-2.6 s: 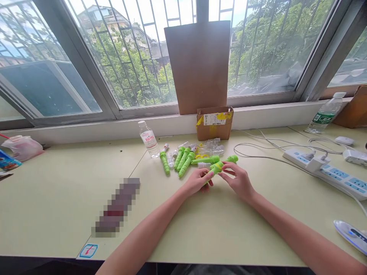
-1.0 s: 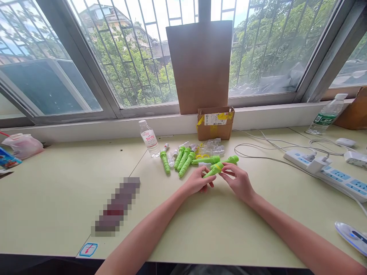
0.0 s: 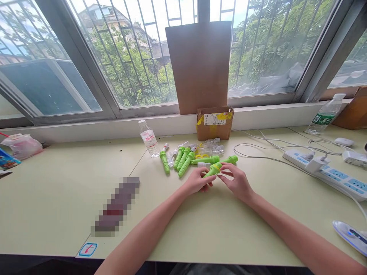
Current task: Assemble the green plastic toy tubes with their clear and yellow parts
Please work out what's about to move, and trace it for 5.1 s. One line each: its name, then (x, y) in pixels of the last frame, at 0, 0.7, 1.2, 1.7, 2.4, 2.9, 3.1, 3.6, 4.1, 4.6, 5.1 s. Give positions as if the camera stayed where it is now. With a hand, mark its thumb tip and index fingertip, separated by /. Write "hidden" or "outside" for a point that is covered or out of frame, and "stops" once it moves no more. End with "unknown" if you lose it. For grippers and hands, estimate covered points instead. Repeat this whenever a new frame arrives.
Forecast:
clear plastic cap: hidden hidden hidden hidden hidden hidden hidden hidden (217, 150) (228, 157) (228, 161)
right hand: (220, 175)/(220, 170) (221, 173)/(220, 169) (227, 164)/(225, 166) (225, 167)/(223, 169) (225, 167)/(223, 168) (227, 165)/(224, 173) (224, 165)/(222, 167) (221, 147)/(223, 145) (215, 149)/(220, 144) (225, 159)/(227, 152) (228, 162)/(228, 156)

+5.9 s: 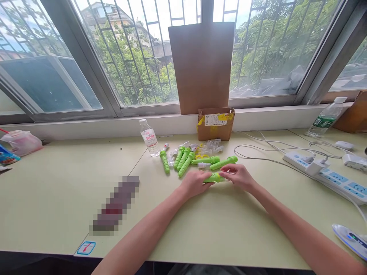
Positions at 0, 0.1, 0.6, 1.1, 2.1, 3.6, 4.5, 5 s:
green toy tube with yellow ring: (211, 178) (210, 179) (210, 175) (208, 166) (208, 168) (208, 171) stops
left hand: (214, 183)/(211, 179) (212, 183)/(209, 177) (211, 177)/(209, 169) (199, 158)/(194, 159) (199, 160)/(194, 158) (203, 164)/(200, 162) (206, 166)/(201, 167) (205, 164)/(202, 169)
right hand: (220, 173)/(221, 173) (218, 178)/(217, 175) (216, 181)/(216, 177) (219, 175)/(219, 168) (216, 178)/(217, 172) (216, 179)/(217, 175) stops

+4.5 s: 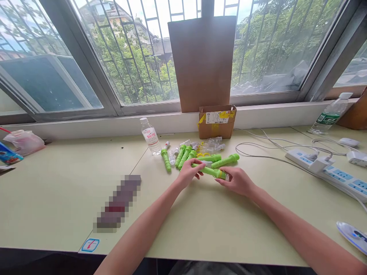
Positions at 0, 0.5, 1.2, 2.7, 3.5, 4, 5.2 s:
green toy tube with yellow ring: (210, 171) (210, 170) (209, 171) (208, 177) (209, 175) (211, 178) (209, 175)
left hand: (207, 164)/(203, 165) (206, 163)/(203, 167) (209, 168)/(204, 168) (205, 180)/(202, 181) (203, 177)/(201, 177) stops
right hand: (217, 180)/(219, 175) (218, 179)/(219, 175) (218, 179)/(218, 171) (216, 183)/(216, 174) (221, 176)/(219, 173) (219, 183)/(225, 184) (220, 179)/(217, 174)

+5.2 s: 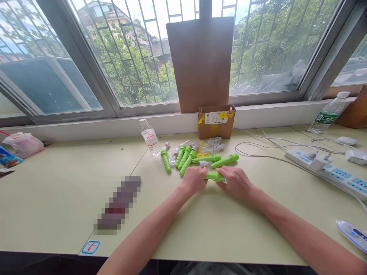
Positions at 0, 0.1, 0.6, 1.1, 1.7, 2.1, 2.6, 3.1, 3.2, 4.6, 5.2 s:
green toy tube with yellow ring: (209, 176) (207, 177) (210, 179) (209, 178) (213, 177) (208, 175) (209, 174) (209, 176) (209, 176) (210, 168) (198, 159)
clear plastic cap: (224, 180) (221, 178) (225, 181) hidden hidden hidden hidden hidden hidden (223, 172) (214, 159)
left hand: (203, 178)/(203, 177) (205, 182)/(202, 182) (203, 179)/(203, 180) (206, 184)/(202, 184) (201, 175)/(203, 177) (201, 177)/(199, 179) (202, 177)/(201, 177) (205, 180)/(203, 180) (204, 179)/(202, 179) (207, 172)/(208, 166) (196, 162)/(194, 156)
right hand: (221, 179)/(217, 174) (221, 176)/(214, 173) (218, 183)/(219, 180) (223, 172)/(218, 174) (226, 183)/(224, 183) (224, 172)/(220, 174) (226, 175)/(222, 175) (228, 175)/(222, 176) (228, 177)/(223, 177) (219, 173)/(216, 167) (221, 170)/(217, 159)

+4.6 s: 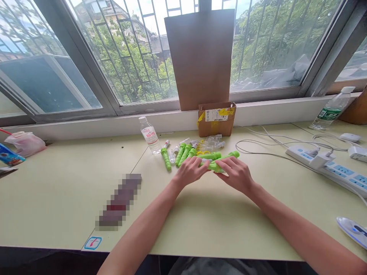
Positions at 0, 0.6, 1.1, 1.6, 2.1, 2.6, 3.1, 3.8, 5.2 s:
green toy tube with yellow ring: (210, 166) (198, 156) (162, 149) (160, 154) (162, 151) (161, 163) stops
clear plastic cap: (223, 170) (214, 156) (166, 137) (162, 144) (164, 147) stops
green ribbed toy tube: (166, 159) (166, 159) (166, 159) (166, 159) (170, 154) (170, 152) (170, 152) (172, 149) (213, 167)
left hand: (207, 170)/(208, 164) (196, 159)/(195, 154) (163, 153)/(158, 149) (163, 159)/(158, 149) (170, 154)/(166, 152) (179, 155)/(176, 151) (172, 160)/(174, 154) (178, 154)/(173, 147) (213, 173)/(215, 163)
right hand: (219, 170)/(216, 164) (221, 168)/(217, 156) (220, 168)/(214, 160) (219, 170)/(214, 162) (219, 171)/(213, 164) (218, 172)/(213, 165) (214, 175)/(210, 168) (215, 174)/(211, 167) (220, 168)/(217, 163)

